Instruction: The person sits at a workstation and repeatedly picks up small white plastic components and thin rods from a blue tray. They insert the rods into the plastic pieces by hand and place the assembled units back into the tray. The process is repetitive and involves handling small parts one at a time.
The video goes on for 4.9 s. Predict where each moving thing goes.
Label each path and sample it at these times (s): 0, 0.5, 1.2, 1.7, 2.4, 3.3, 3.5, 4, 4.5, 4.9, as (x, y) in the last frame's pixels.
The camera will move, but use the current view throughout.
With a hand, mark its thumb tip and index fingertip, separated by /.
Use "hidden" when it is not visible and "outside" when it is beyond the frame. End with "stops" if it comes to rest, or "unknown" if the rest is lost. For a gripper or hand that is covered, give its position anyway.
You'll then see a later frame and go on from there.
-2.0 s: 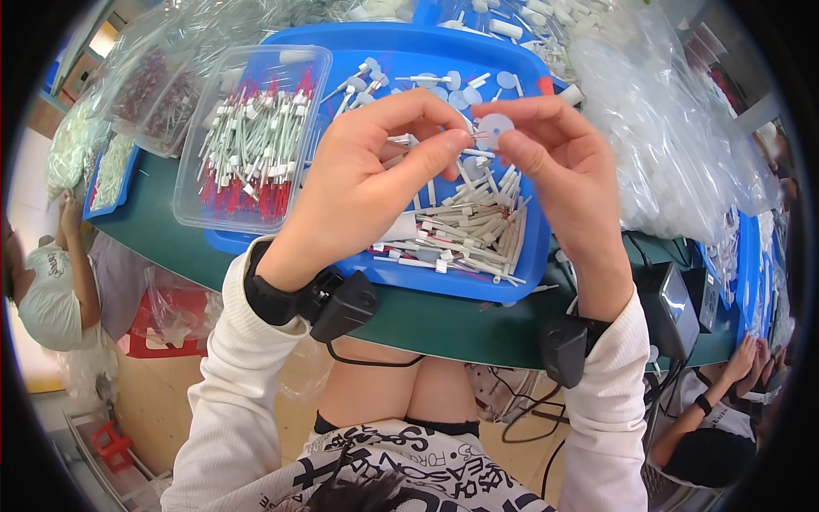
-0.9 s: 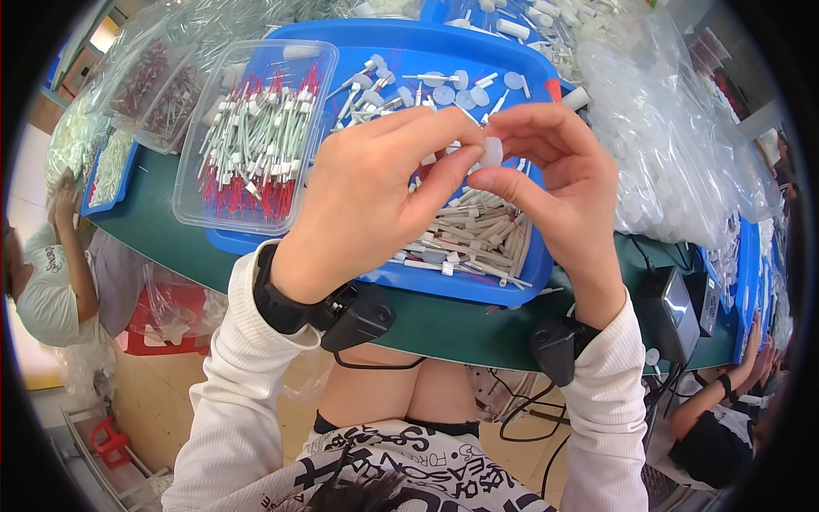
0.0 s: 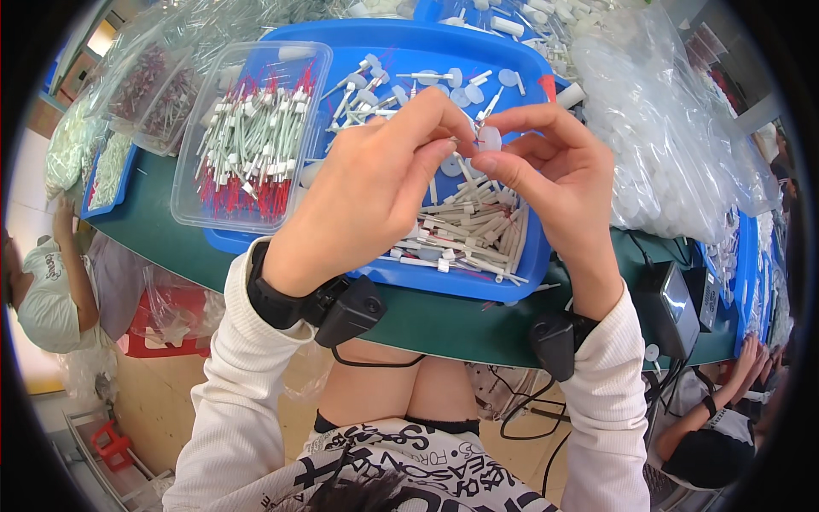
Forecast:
translucent white plastic disc: (488, 140) (486, 143) (469, 151) (471, 154) hidden hidden hidden hidden hidden hidden
translucent white plastic disc: (508, 78) (508, 78) (508, 78) (508, 78) (508, 78) hidden hidden (515, 107) (480, 118) (470, 124)
thin white rod with red wires: hidden hidden hidden hidden hidden (437, 126) (453, 129) (402, 152) (442, 134) (419, 145)
left hand: (440, 146)/(462, 134) (441, 147)/(457, 128) (436, 151)/(444, 147) (428, 161)/(447, 159) (377, 156)/(374, 155) (406, 141)/(407, 124) (439, 145)/(460, 108) (403, 112)/(401, 141) (447, 120)/(455, 162) (438, 140)/(443, 153)

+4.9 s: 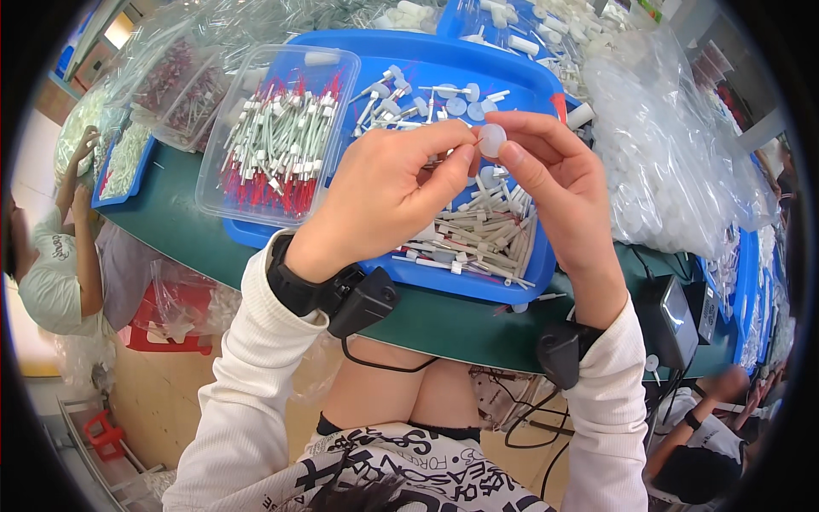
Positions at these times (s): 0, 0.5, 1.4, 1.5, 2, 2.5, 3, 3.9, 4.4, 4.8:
translucent white plastic disc: (491, 141) (487, 149) (483, 154) (490, 150) (489, 152) (487, 149) (489, 177) hidden hidden hidden
thin white rod with red wires: (442, 157) (449, 165) (455, 155) (461, 150) (468, 154) (473, 155) (470, 199) hidden hidden hidden
left hand: (460, 154)/(463, 166) (449, 164)/(450, 166) (448, 150)/(472, 110) (442, 148)/(468, 113) (447, 153)/(458, 143) (446, 155)/(465, 142) (376, 186)/(388, 173) (418, 154)/(420, 135) (435, 237)/(448, 233) (442, 199)/(439, 191)
right hand: (503, 152)/(491, 120) (496, 165)/(484, 132) (489, 172)/(482, 139) (495, 170)/(491, 137) (494, 164)/(490, 139) (493, 162)/(485, 138) (501, 190)/(491, 171) (517, 118)/(513, 110) (546, 112)/(545, 106) (552, 113)/(536, 104)

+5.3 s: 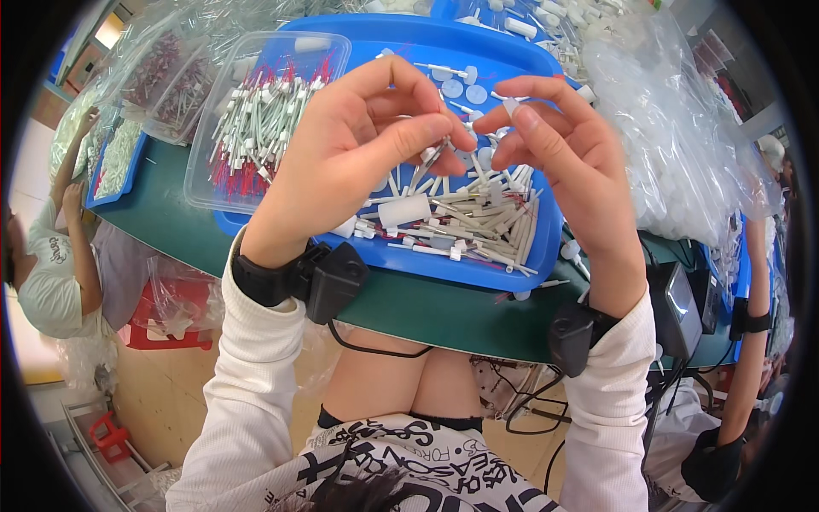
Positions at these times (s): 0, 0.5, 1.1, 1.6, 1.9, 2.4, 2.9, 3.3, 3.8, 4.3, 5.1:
translucent white plastic disc: (514, 110) (500, 117) (491, 114) (481, 121) (477, 125) (472, 128) (473, 130) (475, 130) (474, 132) (482, 131) (508, 99)
thin white rod with red wires: (429, 161) (432, 166) (432, 151) (417, 136) (416, 142) (411, 151) (415, 138) (444, 139) (456, 132) (471, 132) (478, 106)
left hand: (439, 128)/(435, 121) (441, 96)/(438, 99) (455, 126)/(456, 118) (438, 129)/(445, 117) (437, 134)/(444, 122) (440, 134)/(453, 123) (437, 127)/(456, 117) (435, 143)/(466, 90) (422, 136)/(449, 123) (423, 141)/(459, 121) (445, 116)/(454, 99)
right hand: (520, 112)/(495, 93) (517, 118)/(481, 97) (501, 124)/(486, 90) (489, 134)/(481, 99) (481, 138)/(476, 102) (477, 141)/(473, 108) (472, 147)/(472, 118) (474, 148)/(474, 117) (477, 147)/(471, 117) (482, 140)/(476, 117) (515, 112)/(505, 99)

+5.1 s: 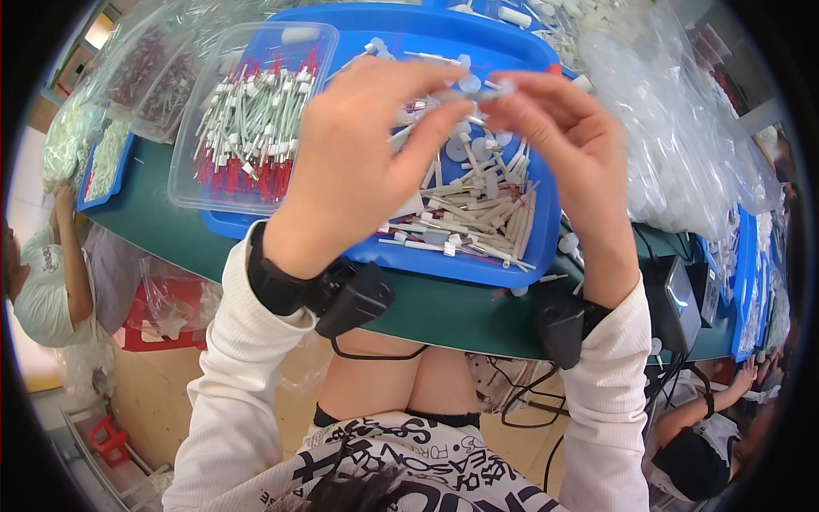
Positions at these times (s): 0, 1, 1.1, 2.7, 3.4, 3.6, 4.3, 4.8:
thin white rod with red wires: hidden hidden hidden hidden hidden hidden (406, 86) (418, 65)
left hand: (440, 107)/(449, 89) (393, 139)/(403, 124) (393, 139)/(401, 125) (319, 92)/(330, 76) (350, 111)/(367, 90) (345, 126)/(349, 114) (387, 90)/(382, 86) (404, 61)/(422, 59)
right hand: (513, 102)/(502, 89) (543, 112)/(527, 104) (543, 111)/(528, 104) (506, 102)/(505, 88) (512, 104)/(519, 95) (511, 104)/(518, 97) (515, 103)/(522, 96) (515, 95)/(491, 65)

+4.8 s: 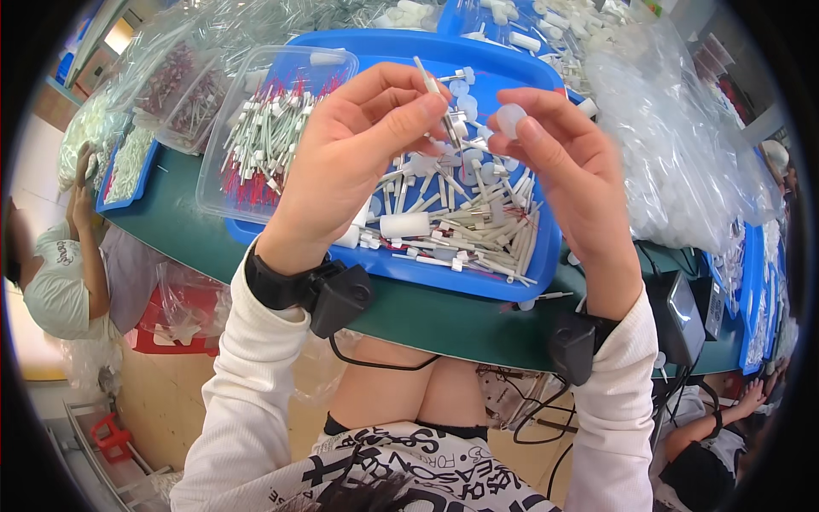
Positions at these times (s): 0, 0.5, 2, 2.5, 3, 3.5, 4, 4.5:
translucent white plastic disc: (511, 122) (496, 144) (480, 151) (486, 145) (484, 147) (515, 117) (545, 116) (540, 116)
thin white rod with red wires: (435, 97) (440, 161) hidden (463, 143) (466, 147) (480, 112) (518, 104) (513, 105)
left hand: (423, 94)/(439, 91) (461, 171)/(474, 134) (446, 149)/(460, 137) (444, 154)/(450, 146) (434, 157)/(457, 148) (384, 87)/(395, 74) (385, 171)/(377, 165) (376, 117)/(368, 107)
right hand: (521, 125)/(500, 95) (510, 132)/(485, 123) (480, 170)/(482, 135) (485, 163)/(485, 133) (485, 161)/(486, 139) (513, 127)/(515, 108) (546, 108)/(550, 113) (540, 111)/(545, 114)

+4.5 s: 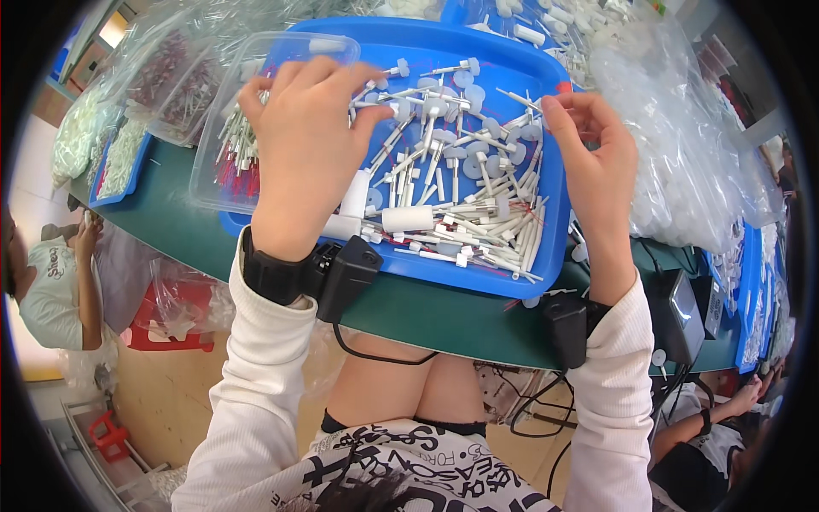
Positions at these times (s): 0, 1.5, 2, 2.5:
translucent white plastic disc: hidden (464, 83) (499, 90) (495, 132)
thin white rod with red wires: hidden (370, 146) (425, 169) (439, 143)
left hand: (377, 108)/(369, 97) (401, 155)/(389, 149) (451, 145)/(454, 137) (453, 132)/(455, 121)
right hand: (547, 105)/(551, 109) (480, 95)/(466, 86) (497, 106)/(495, 80) (502, 150)/(493, 109)

